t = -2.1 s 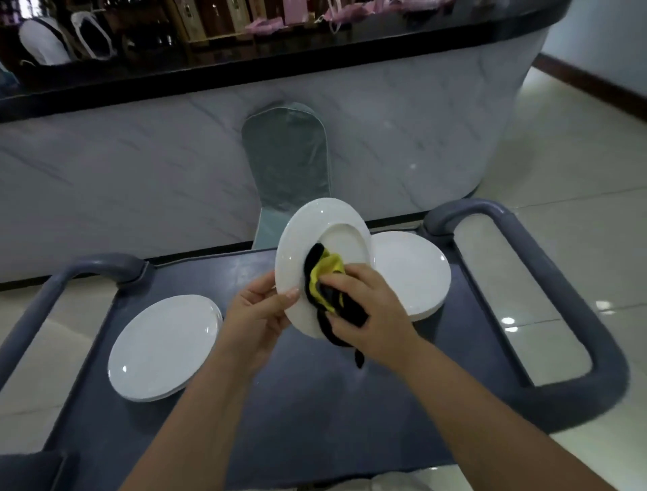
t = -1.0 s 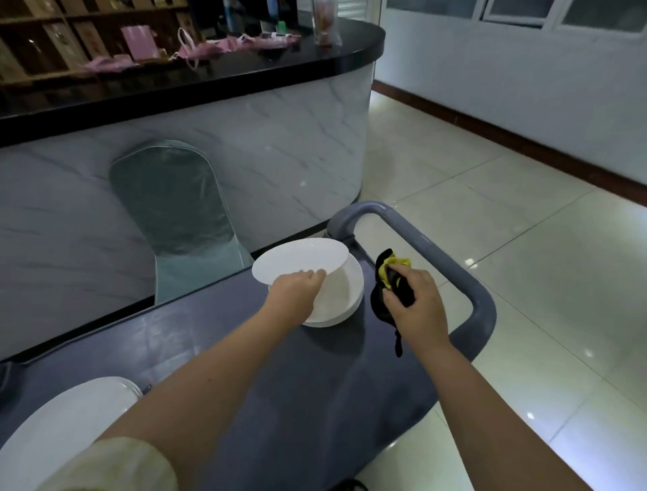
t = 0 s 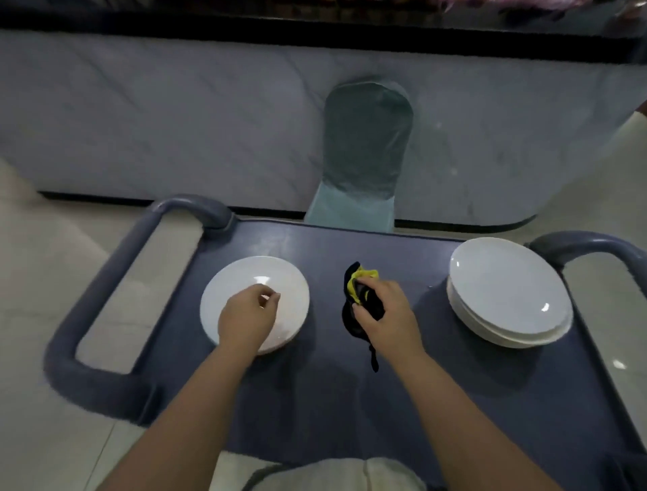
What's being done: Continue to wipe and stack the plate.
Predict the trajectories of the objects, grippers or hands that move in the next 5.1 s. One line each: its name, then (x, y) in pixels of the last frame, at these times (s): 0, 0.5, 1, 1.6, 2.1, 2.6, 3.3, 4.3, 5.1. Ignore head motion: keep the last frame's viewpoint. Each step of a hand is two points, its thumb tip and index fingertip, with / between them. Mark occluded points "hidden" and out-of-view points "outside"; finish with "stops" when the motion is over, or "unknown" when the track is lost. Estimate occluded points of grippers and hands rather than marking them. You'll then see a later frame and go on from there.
yellow and black cloth: (360, 297) (307, 308) (315, 303) (318, 297) (245, 333) (308, 343) (329, 312) (378, 294) (409, 315)
white plate: (255, 302) (255, 302) (244, 303) (234, 282) (256, 315) (276, 308) (349, 318) (328, 330) (341, 322)
left hand: (274, 292)/(273, 295) (223, 322)/(207, 346) (203, 315)/(191, 327) (195, 263)/(193, 240) (225, 360)/(225, 314) (243, 358)/(249, 304) (315, 356)/(328, 305) (323, 289)/(309, 301) (325, 277)/(310, 292)
right hand: (355, 306)/(356, 280) (302, 317)/(300, 293) (312, 310)/(310, 286) (315, 304)/(314, 279) (243, 358)/(235, 321) (306, 365)/(303, 334) (327, 330)/(328, 297) (385, 315)/(383, 250) (380, 302)/(397, 296)

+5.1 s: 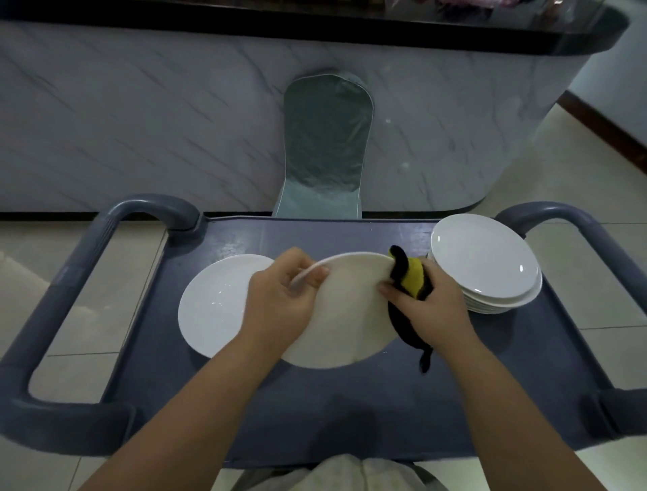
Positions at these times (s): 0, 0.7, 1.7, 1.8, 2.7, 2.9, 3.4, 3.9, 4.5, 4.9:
yellow and black cloth: (409, 292) (413, 274) (426, 277) (441, 264) (404, 283) (405, 278) (458, 264) (464, 299) (501, 292) (474, 318)
white plate: (339, 309) (336, 279) (355, 273) (365, 269) (351, 310) (351, 304) (399, 255) (414, 304) (469, 328) (450, 272)
left hand: (323, 262)/(309, 279) (312, 227)/(302, 243) (318, 219)/(321, 233) (335, 218)/(332, 236) (332, 262)/(332, 279) (338, 253)/(343, 264) (339, 233)/(360, 238) (386, 252)/(376, 273) (466, 280)/(442, 303) (419, 292)/(427, 321)
right hand: (379, 282)/(395, 274) (381, 258)/(395, 249) (398, 265)/(414, 260) (409, 255)/(430, 248) (376, 283)/(392, 272) (378, 279)/(391, 264) (436, 246)/(442, 233) (441, 287)/(445, 278) (474, 292)/(490, 281) (467, 283)/(464, 278)

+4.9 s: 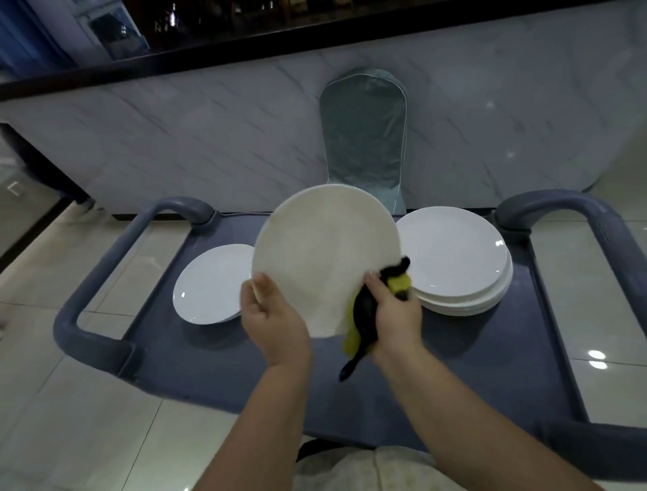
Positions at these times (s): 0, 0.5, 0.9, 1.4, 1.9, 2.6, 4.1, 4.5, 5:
yellow and black cloth: (372, 309) (396, 280) (387, 263) (392, 260) (379, 276) (354, 256) (290, 257) (285, 289) (331, 276)
white plate: (327, 260) (331, 287) (326, 294) (317, 243) (324, 303) (332, 291) (270, 280) (279, 293) (289, 293)
left hand: (255, 270)/(275, 298) (299, 232)/(294, 256) (296, 240)/(293, 261) (249, 225)/(265, 253) (302, 247)/(303, 250) (326, 245)/(319, 256) (245, 297)/(245, 273) (257, 314)/(247, 288) (260, 322)/(255, 293)
right hand: (364, 273)/(373, 269) (370, 270)/(385, 267) (361, 263)/(374, 254) (367, 240)/(378, 231) (359, 275)/(376, 270) (339, 260)/(352, 249) (276, 261)/(274, 207) (299, 314)/(280, 287) (339, 293)/(320, 272)

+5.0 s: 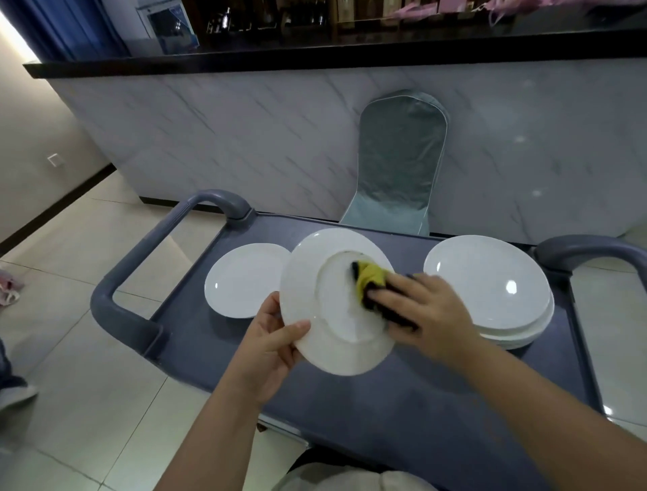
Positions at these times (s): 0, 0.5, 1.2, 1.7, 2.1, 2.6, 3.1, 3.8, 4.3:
yellow and black cloth: (378, 290) (382, 265) (337, 273) (363, 242) (361, 299) (449, 289) (396, 257) (390, 270) (308, 272)
white plate: (339, 301) (364, 299) (366, 340) (346, 314) (349, 259) (334, 235) (332, 243) (341, 251) (364, 300)
left hand: (309, 325)/(304, 295) (343, 331)/(333, 299) (341, 358)/(332, 326) (318, 338)/(302, 312) (338, 284)/(326, 261) (313, 263)/(300, 241) (327, 271)/(313, 247) (335, 282)/(325, 256) (344, 318)/(333, 276)
right hand: (383, 307)/(370, 284) (385, 284)/(376, 257) (344, 291)/(328, 267) (363, 251)/(348, 232) (366, 323)/(356, 294) (443, 297)/(445, 274) (395, 273)/(391, 246) (387, 293)/(382, 266) (323, 290)/(305, 273)

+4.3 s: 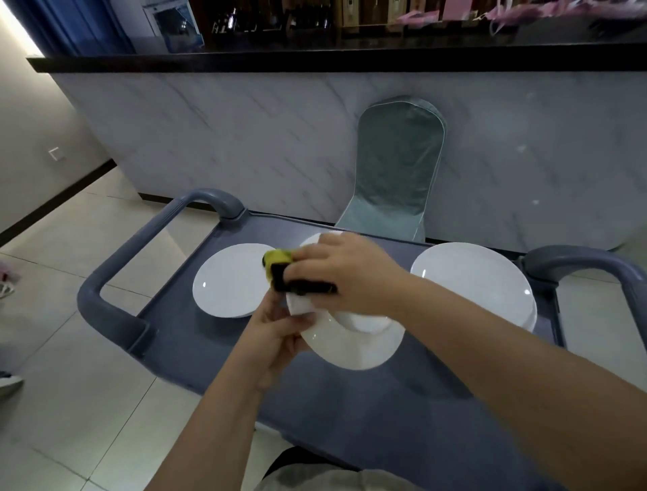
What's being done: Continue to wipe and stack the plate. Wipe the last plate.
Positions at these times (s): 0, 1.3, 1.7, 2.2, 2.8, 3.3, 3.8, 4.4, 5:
yellow and black cloth: (288, 274) (393, 246) (524, 297) (578, 337) (384, 265) (259, 283) (268, 282) (261, 248) (278, 209)
white plate: (347, 304) (395, 274) (451, 240) (477, 277) (473, 289) stops
white plate: (238, 279) (238, 279) (238, 279) (238, 279) (238, 279) (238, 279) (221, 271) (208, 250) (252, 249)
left hand: (322, 321)/(314, 279) (365, 288)/(362, 260) (429, 233)/(443, 216) (441, 310)/(487, 299) (345, 266)/(342, 267) (202, 295)/(191, 310) (188, 272)/(189, 276) (177, 235)/(185, 217) (212, 262)/(220, 237)
right hand: (302, 293)/(286, 275) (391, 269)/(390, 245) (509, 318)/(517, 291) (557, 343)/(572, 320) (375, 279)/(380, 257) (255, 297)/(254, 280) (263, 293)/(262, 277) (256, 262)/(259, 246) (269, 222)/(279, 206)

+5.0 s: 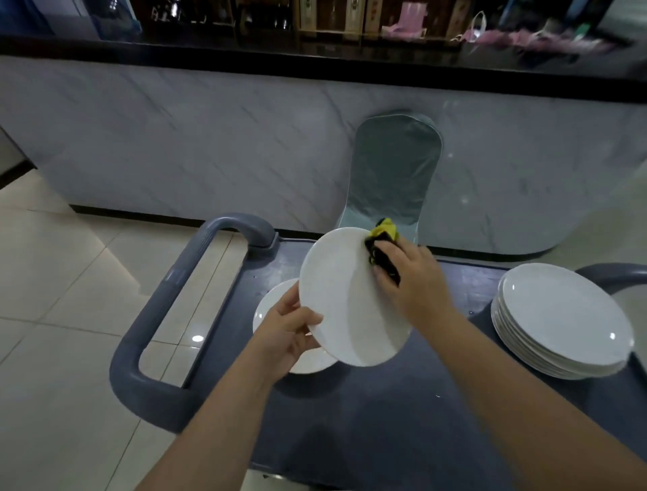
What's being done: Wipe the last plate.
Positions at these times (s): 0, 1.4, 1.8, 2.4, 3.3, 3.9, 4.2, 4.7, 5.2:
yellow and black cloth: (383, 248) (390, 265) (445, 319) (444, 325) (420, 335) (436, 358) (439, 346) (452, 337) (462, 353)
white plate: (356, 297) (400, 290) (360, 289) (381, 331) (377, 339) (382, 353) (388, 346) (401, 307) (400, 328)
left hand: (321, 319)/(326, 287) (364, 312)/(377, 273) (336, 248)/(348, 248) (360, 281)/(372, 286) (396, 298)/(394, 302) (387, 291)/(382, 301) (413, 292)/(387, 299) (342, 255)/(352, 280) (400, 264)/(390, 274)
right hand: (377, 264)/(380, 244) (393, 286)/(382, 266) (469, 285)/(445, 278) (418, 310)/(431, 277) (399, 313)/(409, 302) (423, 322)/(434, 318) (418, 315)/(435, 310) (453, 301)/(467, 296) (455, 312)/(464, 310)

